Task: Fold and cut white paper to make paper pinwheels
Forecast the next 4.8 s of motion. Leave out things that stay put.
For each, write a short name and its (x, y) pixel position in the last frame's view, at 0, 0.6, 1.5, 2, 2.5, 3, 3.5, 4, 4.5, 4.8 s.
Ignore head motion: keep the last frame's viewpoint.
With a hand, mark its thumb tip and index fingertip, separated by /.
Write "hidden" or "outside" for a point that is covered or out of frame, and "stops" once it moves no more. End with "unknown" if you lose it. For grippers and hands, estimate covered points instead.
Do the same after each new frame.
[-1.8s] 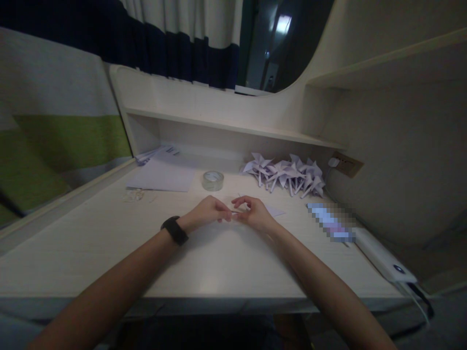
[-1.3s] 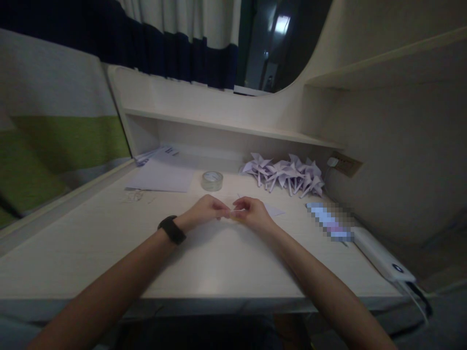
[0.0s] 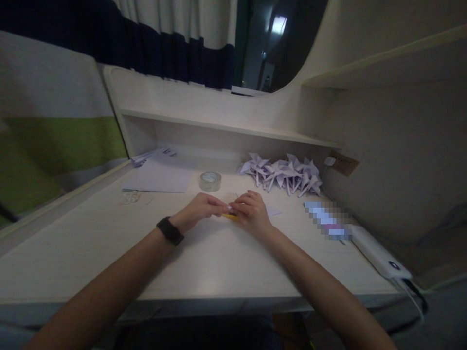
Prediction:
thin rolled white paper stick: (230, 208) (229, 207) (229, 201) (231, 207) (227, 205) (231, 200) (230, 205) (218, 201) (207, 192) (207, 186)
yellow utility knife: (233, 217) (233, 217) (233, 217) (233, 217) (233, 217) (233, 217) (233, 217) (233, 217) (226, 218) (239, 197)
left hand: (229, 210)/(228, 213) (229, 209)/(227, 209) (226, 203)/(225, 200) (226, 196)/(224, 200) (226, 192)/(229, 194) (231, 199)/(230, 207) (231, 208)/(230, 213) (217, 202)/(215, 207) (211, 194)/(211, 195) (208, 190)/(209, 188)
right hand: (233, 210)/(228, 209) (231, 211)/(228, 208) (231, 208)/(230, 210) (229, 209)/(227, 211) (226, 211)/(227, 213) (232, 201)/(232, 195) (233, 205)/(233, 210) (234, 214)/(235, 210) (224, 223)/(230, 221) (238, 201)/(241, 202)

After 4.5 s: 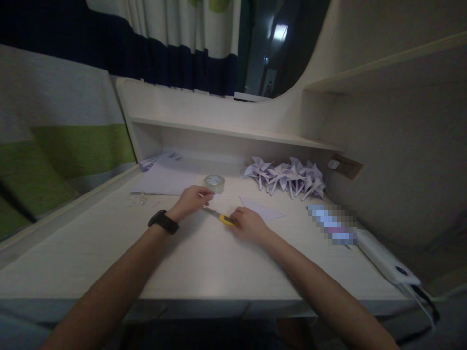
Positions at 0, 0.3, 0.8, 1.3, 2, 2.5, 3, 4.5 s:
thin rolled white paper stick: (212, 195) (211, 189) (217, 220) (220, 223) (219, 226) (220, 224) (220, 224) hidden
yellow utility knife: (230, 221) (242, 200) (264, 196) (273, 193) (281, 210) (279, 212) (278, 213) (285, 207)
left hand: (215, 197)/(215, 198) (213, 193)/(213, 191) (234, 226)/(235, 229) (236, 233)/(238, 235) (235, 236)/(241, 236) (237, 236)/(241, 238) (237, 236)/(241, 238) (233, 232)/(237, 235)
right hand: (228, 226)/(233, 224) (242, 204)/(245, 205) (264, 192)/(257, 185) (273, 191)/(270, 191) (274, 216)/(271, 209) (270, 221)/(268, 215) (269, 222)/(266, 215) (277, 209)/(275, 204)

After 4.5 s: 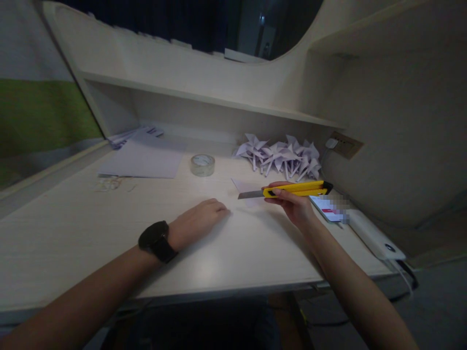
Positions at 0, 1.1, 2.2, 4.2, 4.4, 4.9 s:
yellow utility knife: (288, 191) (275, 200) (275, 201) (273, 199) (271, 194) (269, 193)
left hand: (224, 217)/(229, 220) (225, 216)/(226, 218) (223, 222)/(225, 226) (220, 219)/(224, 224) (221, 216)/(222, 220) (215, 221)/(217, 221)
right hand: (275, 192)/(273, 186) (263, 207)/(258, 199) (261, 210)/(257, 202) (254, 212)/(247, 207) (251, 208)/(245, 204) (251, 208)/(246, 202)

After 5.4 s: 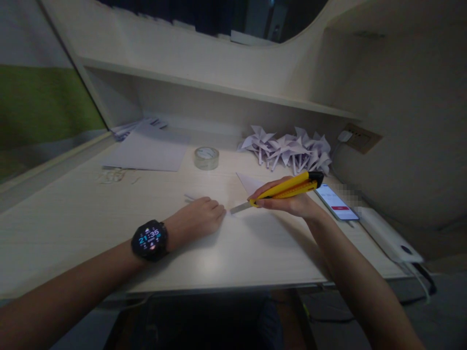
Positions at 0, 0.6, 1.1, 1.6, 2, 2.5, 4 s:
yellow utility knife: (280, 191) (282, 192) (279, 190) (276, 185) (272, 178) (276, 184) (279, 190)
left hand: (218, 219)/(220, 218) (218, 215)/(222, 215) (223, 214)/(222, 215) (223, 213)/(224, 214) (224, 210)/(226, 211) (223, 213)/(223, 214) (220, 216)/(219, 217)
right hand: (260, 205)/(254, 199) (260, 206)/(254, 200) (254, 205)/(252, 198) (251, 203)/(255, 192) (246, 195)/(249, 187) (243, 201)/(248, 195) (246, 204)/(248, 201)

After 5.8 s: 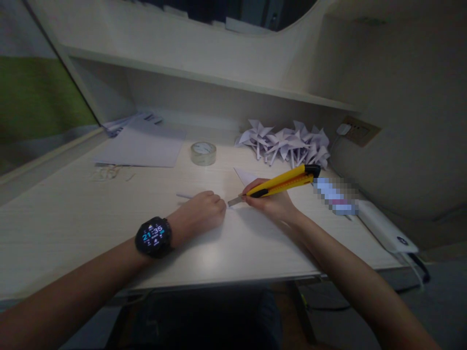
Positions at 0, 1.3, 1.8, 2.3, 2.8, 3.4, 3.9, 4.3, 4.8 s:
thin rolled white paper stick: (202, 200) (200, 201) (201, 200) (200, 204) (200, 205) (199, 207) (199, 205) (199, 205) (217, 189)
yellow utility knife: (277, 183) (276, 179) (274, 186) (274, 190) (275, 190) (273, 189) (274, 191) (274, 188) (304, 166)
left hand: (220, 210)/(218, 214) (222, 207)/(224, 211) (219, 208)/(219, 208) (221, 209)/(219, 211) (221, 211)/(220, 212) (220, 210)/(219, 212) (222, 209)/(220, 212) (223, 209)/(220, 214) (222, 184)/(223, 187)
right hand: (244, 198)/(246, 195) (241, 193)/(245, 192) (241, 197)/(243, 195) (242, 198)/(243, 197) (242, 199)/(243, 198) (241, 199)/(241, 199) (242, 199)/(242, 198) (241, 200)/(241, 198) (271, 166)/(275, 165)

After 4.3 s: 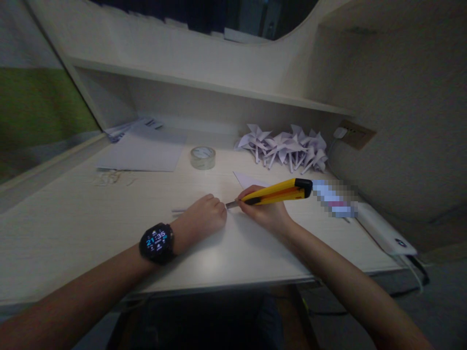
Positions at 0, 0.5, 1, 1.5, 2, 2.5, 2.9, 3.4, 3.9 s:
thin rolled white paper stick: (199, 209) (217, 194) (201, 201) (198, 198) (196, 207) (202, 213) (209, 218) (211, 216) (207, 215)
yellow utility knife: (272, 193) (301, 170) (302, 176) (304, 181) (289, 219) (291, 221) (281, 244) (283, 232) (286, 236)
left hand: (223, 213)/(220, 218) (221, 189)/(223, 192) (217, 184)/(224, 186) (217, 181)/(218, 184) (219, 184)/(221, 185) (219, 185)/(224, 185) (219, 188)/(225, 186) (220, 187)/(225, 184) (220, 183)/(226, 183)
right hand: (240, 204)/(241, 203) (269, 171)/(273, 169) (263, 177)/(272, 168) (259, 178)/(267, 170) (237, 198)/(242, 186) (235, 202)/(247, 186) (226, 218)/(242, 199) (231, 207)/(246, 196) (232, 213)/(252, 197)

